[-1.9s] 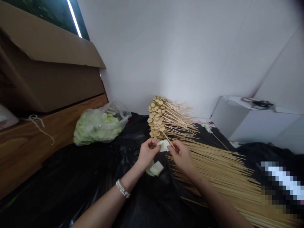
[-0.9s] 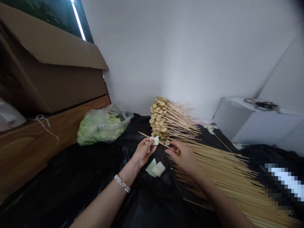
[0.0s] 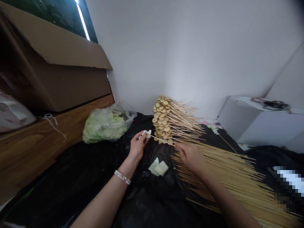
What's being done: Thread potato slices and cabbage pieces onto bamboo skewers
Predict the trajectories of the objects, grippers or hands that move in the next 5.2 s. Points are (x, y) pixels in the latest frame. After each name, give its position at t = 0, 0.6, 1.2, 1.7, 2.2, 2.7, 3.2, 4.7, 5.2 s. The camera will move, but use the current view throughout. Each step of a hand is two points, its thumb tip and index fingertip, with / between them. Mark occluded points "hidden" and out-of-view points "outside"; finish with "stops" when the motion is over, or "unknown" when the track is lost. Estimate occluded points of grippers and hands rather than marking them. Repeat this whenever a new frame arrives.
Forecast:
bamboo skewer: (166, 142) (168, 146) stops
crinkled pale cabbage piece: (147, 134) (156, 139) (157, 139) (156, 140) (157, 141) (163, 144) (162, 142) (165, 145) (166, 145)
left hand: (147, 133)/(145, 132) (157, 139)/(156, 137) (156, 137)/(154, 137) (154, 139)/(153, 138) (155, 140)/(155, 139) (163, 142)/(160, 144) (161, 141)/(158, 142) (148, 136)/(144, 136) (152, 136)/(149, 136)
right hand: (177, 148)/(174, 147) (177, 152)/(175, 153) (175, 152)/(173, 154) (173, 151)/(172, 156) (173, 152)/(172, 156) (173, 151)/(172, 155) stops

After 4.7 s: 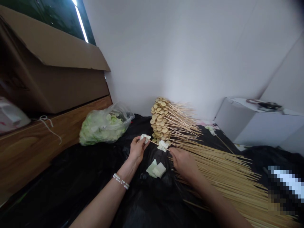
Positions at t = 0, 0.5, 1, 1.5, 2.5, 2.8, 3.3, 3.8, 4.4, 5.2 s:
small pale cabbage piece: (145, 137) (147, 138) (150, 140) (150, 141) (150, 142) (149, 142) (149, 142) (152, 141) (153, 141) (156, 143)
left hand: (146, 137)/(142, 137) (149, 137)/(147, 136) (153, 139)/(151, 138) (149, 137)/(147, 137) (148, 138)/(147, 136) (148, 138)/(146, 136) (147, 139)/(146, 138) (149, 138)/(149, 139) (153, 140)/(151, 140) (156, 142)/(153, 143)
right hand: (172, 153)/(170, 153) (173, 153)/(171, 154) (173, 156)/(170, 155) (171, 155)/(168, 154) (172, 155)/(164, 152) (172, 157)/(163, 152) (171, 157)/(163, 151) (170, 155)/(164, 151) (170, 154)/(167, 156) (171, 155)/(167, 157)

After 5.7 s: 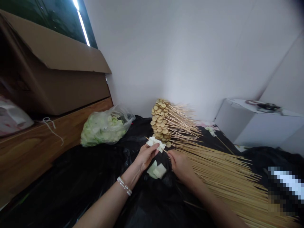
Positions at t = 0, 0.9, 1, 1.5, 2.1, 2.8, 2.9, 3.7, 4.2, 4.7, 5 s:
bamboo skewer: (164, 150) (166, 150) (167, 150) (170, 146) (169, 147) (167, 151) stops
crinkled pale cabbage piece: (161, 146) (164, 148) (165, 147) (168, 143) (166, 144) (164, 148) stops
small pale cabbage piece: (152, 141) (157, 142) (156, 141) (160, 138) (158, 139) (155, 143) stops
flat light green cabbage piece: (152, 170) (152, 170) (152, 170) (153, 168) (150, 142) (143, 138) (143, 138) (148, 138) (148, 141) stops
left hand: (160, 145)/(158, 142) (157, 142)/(157, 143) (159, 142)/(159, 143) (155, 164)/(155, 162) (149, 138)/(146, 140) (146, 137)/(142, 139) (145, 136)/(142, 138) (151, 138)/(150, 137) (147, 136)/(145, 138) (144, 138)/(143, 138) (146, 139)/(146, 137)
right hand: (170, 154)/(167, 157) (171, 154)/(168, 157) (172, 153)/(169, 155) (174, 150)/(171, 151) (173, 151)/(170, 153) (171, 153)/(168, 156) (171, 154)/(168, 158) (171, 154)/(170, 159) (170, 154)/(167, 157) (170, 155)/(166, 159) (170, 155)/(167, 160)

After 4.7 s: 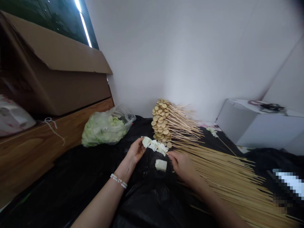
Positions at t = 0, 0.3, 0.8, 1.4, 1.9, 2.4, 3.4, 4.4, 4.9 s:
bamboo skewer: (166, 154) (167, 154) (169, 152) (168, 152) (186, 131) (224, 134) (222, 137) (227, 143) (227, 143)
crinkled pale cabbage piece: (163, 149) (164, 149) (165, 148) (165, 149) (182, 126) (218, 131) (214, 131) stops
small pale cabbage piece: (154, 146) (155, 145) (157, 144) (157, 145) (175, 122) (214, 128) (209, 129) stops
flat light green cabbage piece: (147, 142) (148, 142) (150, 141) (152, 141) (170, 117) (211, 126) (204, 127) stops
left hand: (144, 139)/(144, 138) (146, 139)/(146, 138) (146, 135)/(148, 137) (153, 141)/(150, 138) (157, 142)/(158, 141) (156, 143)/(157, 141) (157, 145)/(158, 144) (161, 146)/(161, 145) (164, 168)/(164, 159)
right hand: (170, 156)/(167, 160) (170, 155)/(168, 161) (172, 154)/(169, 158) (172, 155)/(169, 158) (186, 135)/(184, 133) (223, 137)/(221, 137) (226, 140)/(222, 139) (201, 153)/(200, 156) (175, 147)/(172, 148)

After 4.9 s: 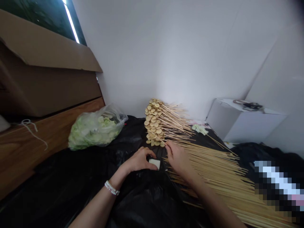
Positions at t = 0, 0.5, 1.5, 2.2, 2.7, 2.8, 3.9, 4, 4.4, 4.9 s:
thick white cabbage piece: (155, 164) (159, 152) (161, 149) (165, 154) (168, 156) (167, 154) (164, 150) (164, 149) (162, 149) (170, 154)
thin white cabbage piece: hidden hidden hidden (158, 146) (154, 145) (150, 142) (153, 157) stops
left hand: (157, 168)/(157, 159) (160, 155)/(160, 152) (157, 144)/(158, 140) (162, 152)/(159, 147) (154, 142)/(153, 139) (151, 139)/(151, 138) (163, 155)/(163, 151) (162, 153)/(161, 149) (157, 148)/(157, 147) (151, 143)/(153, 142)
right hand: (168, 146)/(164, 147) (166, 152)/(166, 150) (164, 154)/(165, 148) (165, 154)/(167, 150) (170, 154)/(170, 151) (170, 154)/(169, 151) (164, 156)/(165, 149) (164, 155)/(165, 149) (164, 156)/(164, 150) (168, 152)/(166, 147)

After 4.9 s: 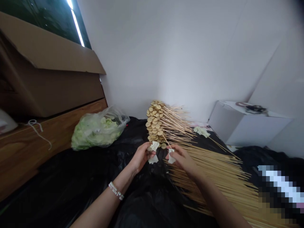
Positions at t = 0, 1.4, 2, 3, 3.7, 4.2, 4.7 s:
bamboo skewer: (171, 148) (169, 150) (171, 149) (169, 149) (167, 152) (171, 147) (163, 152)
thick white cabbage piece: (171, 156) (172, 155) (173, 154) (173, 156) (167, 159) (149, 141) (142, 138)
ragged pale cabbage piece: (154, 146) (163, 154) (161, 149) (164, 153) (167, 160) (169, 165) (169, 165)
left hand: (153, 145)/(155, 144) (163, 155)/(163, 152) (157, 150)/(156, 146) (159, 151)/(159, 152) (164, 156)/(163, 154) (150, 141)/(146, 142) (144, 140)/(141, 138)
right hand: (169, 154)/(167, 149) (164, 159)/(163, 149) (167, 158)/(169, 152) (166, 157)/(167, 155) (166, 160)/(163, 151) (171, 151)/(167, 152) (169, 156)/(163, 157)

